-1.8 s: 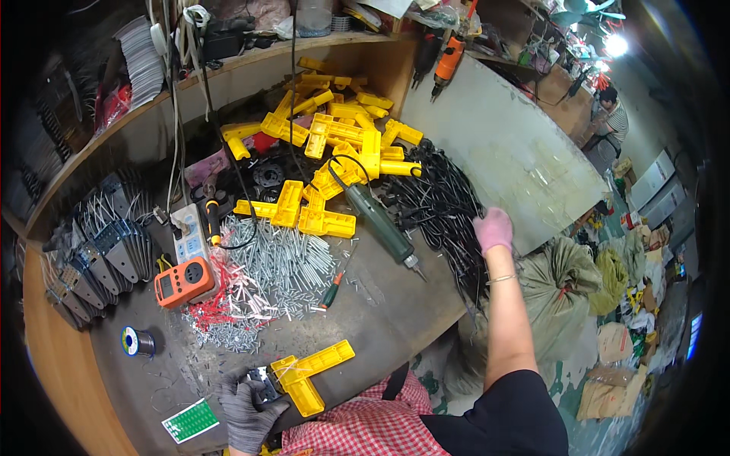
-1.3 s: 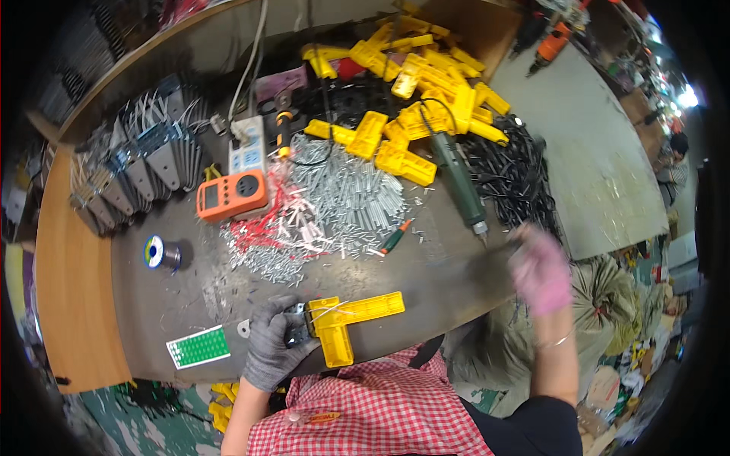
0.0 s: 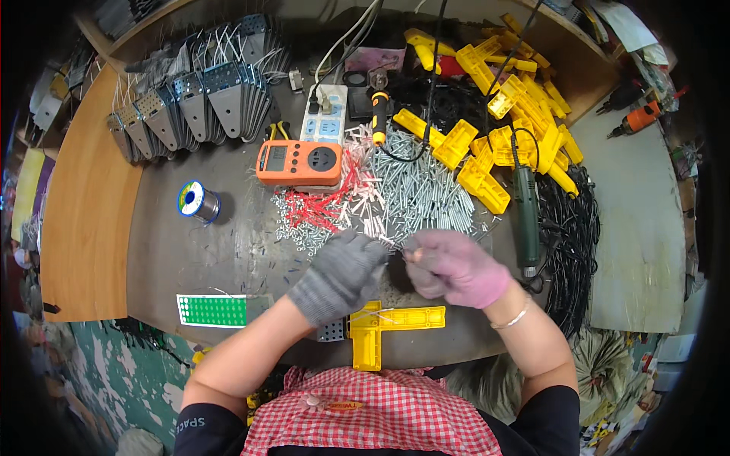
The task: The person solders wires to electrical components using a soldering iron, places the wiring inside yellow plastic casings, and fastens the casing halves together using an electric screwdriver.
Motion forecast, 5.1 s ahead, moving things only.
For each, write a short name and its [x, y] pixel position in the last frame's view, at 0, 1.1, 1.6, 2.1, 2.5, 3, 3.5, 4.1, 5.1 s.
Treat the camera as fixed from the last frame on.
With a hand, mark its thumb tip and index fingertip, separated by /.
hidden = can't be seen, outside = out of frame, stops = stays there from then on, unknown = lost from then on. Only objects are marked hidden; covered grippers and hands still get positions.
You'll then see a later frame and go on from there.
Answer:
black power cord: [528, 285] [489, 287] [496, 288] [495, 290] [495, 289] [498, 296] [499, 294] [495, 292] [502, 294]
small white insulating sleeve: hidden hidden hidden hidden hidden hidden [387, 260] [384, 283] [398, 308]
left hand: [377, 271]/[377, 264] [369, 315]/[370, 296] [367, 309]/[368, 289] [369, 311]/[375, 295] [370, 323]/[374, 303] [396, 292]/[401, 273] [379, 278]/[378, 263] [376, 293]/[375, 274] [375, 313]/[384, 302]
right hand: [422, 258]/[404, 265] [394, 307]/[398, 306] [394, 304]/[399, 303] [391, 304]/[393, 304] [385, 310]/[387, 300] [406, 289]/[397, 281] [401, 277]/[400, 283] [392, 287]/[392, 289] [409, 302]/[414, 319]

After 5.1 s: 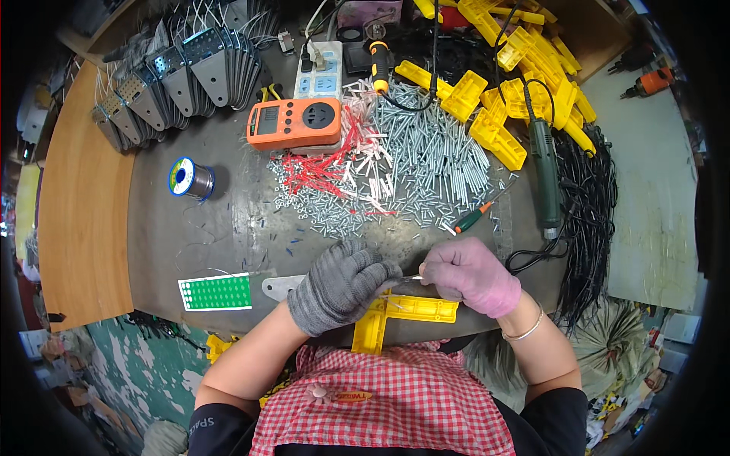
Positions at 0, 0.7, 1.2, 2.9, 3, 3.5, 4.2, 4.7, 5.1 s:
yellow casing half with metal blade: [373, 311] [373, 311] [373, 311] [373, 311] [373, 311] [373, 311] [376, 302] [358, 294] [358, 294]
small white insulating sleeve: [413, 277] [424, 262] hidden hidden hidden hidden hidden hidden [422, 238]
left hand: [388, 284]/[397, 272] [393, 269]/[401, 249] [395, 273]/[409, 252] [406, 279]/[412, 258] [410, 275]/[418, 245] [405, 284]/[383, 263] [367, 300]/[363, 288] [379, 283]/[397, 259] [363, 219]/[357, 208]
right hand: [424, 270]/[431, 289] [427, 252]/[420, 261] [418, 273]/[429, 281] [419, 281]/[419, 272] [405, 285]/[411, 273] [402, 288]/[413, 285] [409, 277]/[407, 273] [411, 241]/[411, 240] [401, 251]/[398, 247]

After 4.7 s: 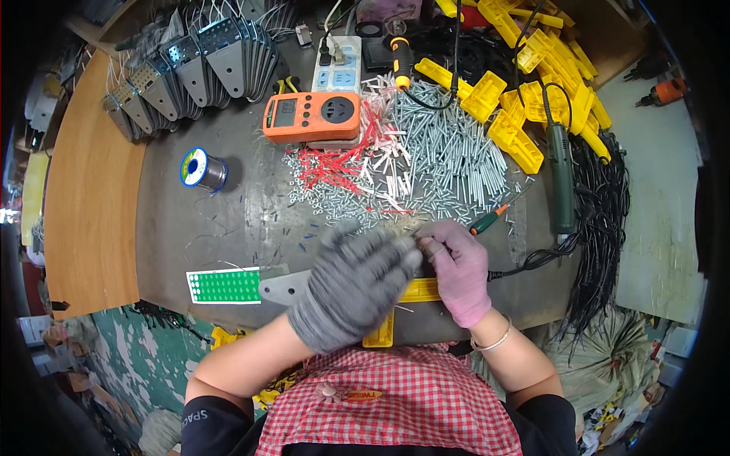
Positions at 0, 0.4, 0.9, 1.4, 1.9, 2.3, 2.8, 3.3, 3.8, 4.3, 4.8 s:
yellow casing half with metal blade: [406, 292] [406, 292] [406, 292] [406, 292] [378, 298] [331, 271] stops
small white insulating sleeve: hidden [439, 238] hidden hidden hidden [423, 266] [428, 275] hidden hidden hidden hidden
left hand: [394, 282]/[413, 259] [379, 217]/[374, 205] [384, 240]/[389, 230] [326, 265]/[341, 259] [391, 306]/[385, 283] [390, 285]/[389, 271] [390, 283]/[383, 273] [393, 285]/[392, 269] [394, 284]/[391, 266] [389, 284]/[393, 272] [390, 288]/[389, 280]
right hand: [427, 241]/[426, 240] [417, 251]/[414, 247] [400, 232]/[400, 228] [407, 285]/[410, 273] [402, 275]/[405, 275] [411, 279]/[411, 274] [414, 277]/[411, 270] [413, 283]/[412, 276] [411, 284]/[411, 276] [410, 281]/[405, 272] [406, 296]/[406, 294]

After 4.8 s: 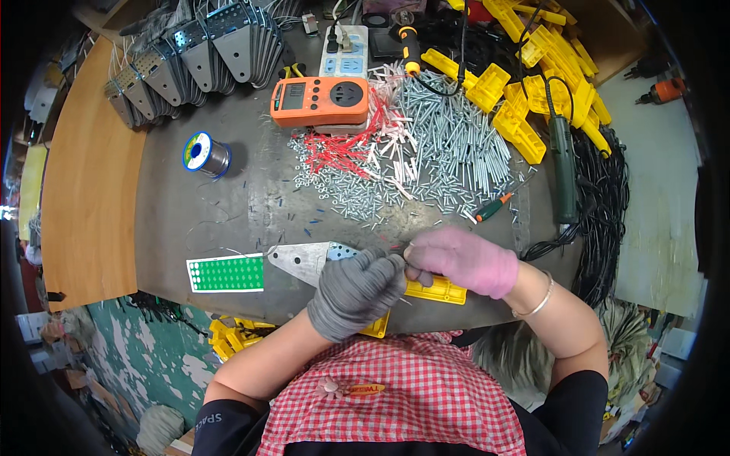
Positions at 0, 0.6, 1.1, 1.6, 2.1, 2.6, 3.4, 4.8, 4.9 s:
yellow casing half with metal blade: [339, 254] [339, 254] [382, 270] [392, 267] [383, 268] stops
black power cord: [538, 249] [545, 249] [544, 249] [541, 252] [541, 250] [542, 250] [541, 248] [494, 277] [494, 277]
left hand: [397, 273]/[396, 265] [376, 307]/[386, 270] [370, 294]/[384, 288] [395, 297]/[404, 284] [393, 294]/[393, 278] [391, 285]/[390, 272] [397, 301]/[398, 286] [281, 252]/[273, 242] [267, 250]/[260, 239]
right hand: [414, 280]/[414, 279] [425, 244]/[427, 237] [419, 256]/[416, 245] [414, 301]/[421, 283] [422, 287]/[418, 276] [420, 285]/[421, 281] [428, 286]/[430, 283] [442, 241]/[441, 233] [425, 169]/[426, 158]

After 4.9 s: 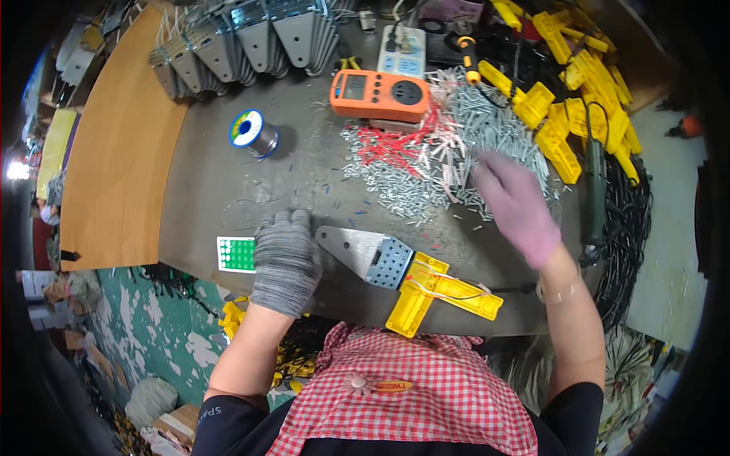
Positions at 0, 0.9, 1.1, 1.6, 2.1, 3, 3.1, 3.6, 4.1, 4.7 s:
black and yellow soldering iron: [469, 58] [533, 144] [500, 164] [502, 165] [511, 166] [497, 190] [496, 189] [495, 187] [533, 188] [531, 96]
thin piece of solder wire: hidden hidden hidden [455, 277] [451, 285] [443, 299] [443, 300] [443, 300] hidden hidden
left hand: [309, 235]/[303, 223] [438, 288]/[435, 277] [440, 289]/[433, 277] [438, 279]/[434, 273] [430, 308]/[427, 298] [435, 304]/[429, 306] [434, 303]/[426, 308] [433, 304]/[421, 310] [423, 303]/[418, 294] [406, 293]/[427, 254]
right hand: [481, 177]/[481, 166] [527, 127]/[525, 138] [489, 150]/[491, 165] [491, 150]/[492, 163] [502, 152]/[500, 170] [486, 177]/[486, 187] [485, 177]/[486, 187] [484, 176]/[486, 186] [525, 172]/[524, 185] [516, 95]/[522, 70]

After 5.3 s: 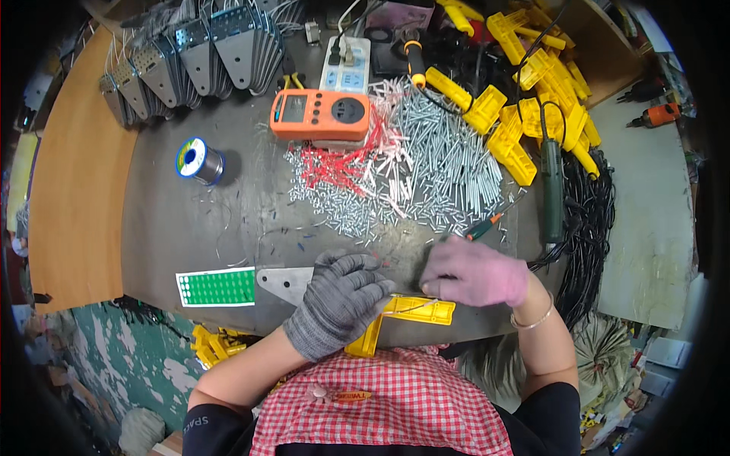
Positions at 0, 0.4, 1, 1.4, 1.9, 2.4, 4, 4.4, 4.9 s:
yellow casing half with metal blade: [388, 306] [389, 310] [381, 318] [379, 317] [367, 297] [363, 296] [373, 293] [373, 293] [369, 303]
black power cord: [541, 261] [532, 271] [523, 271] stops
small white insulating sleeve: hidden hidden [392, 295] [398, 293] [401, 280] hidden hidden hidden hidden
left hand: [381, 302]/[390, 284] [381, 302]/[388, 286] [383, 305]/[386, 288] [379, 304]/[383, 291] [369, 334]/[385, 314] [367, 334]/[382, 315] [414, 375]/[423, 347] [415, 375]/[420, 349] [358, 316]/[359, 297]
right hand: [435, 288]/[432, 280] [427, 301]/[426, 296] [402, 303]/[399, 292] [415, 315]/[409, 305] [411, 306]/[410, 300] [391, 298]/[390, 291] [392, 354]/[383, 341] [349, 344]/[335, 340] [424, 285]/[414, 275]

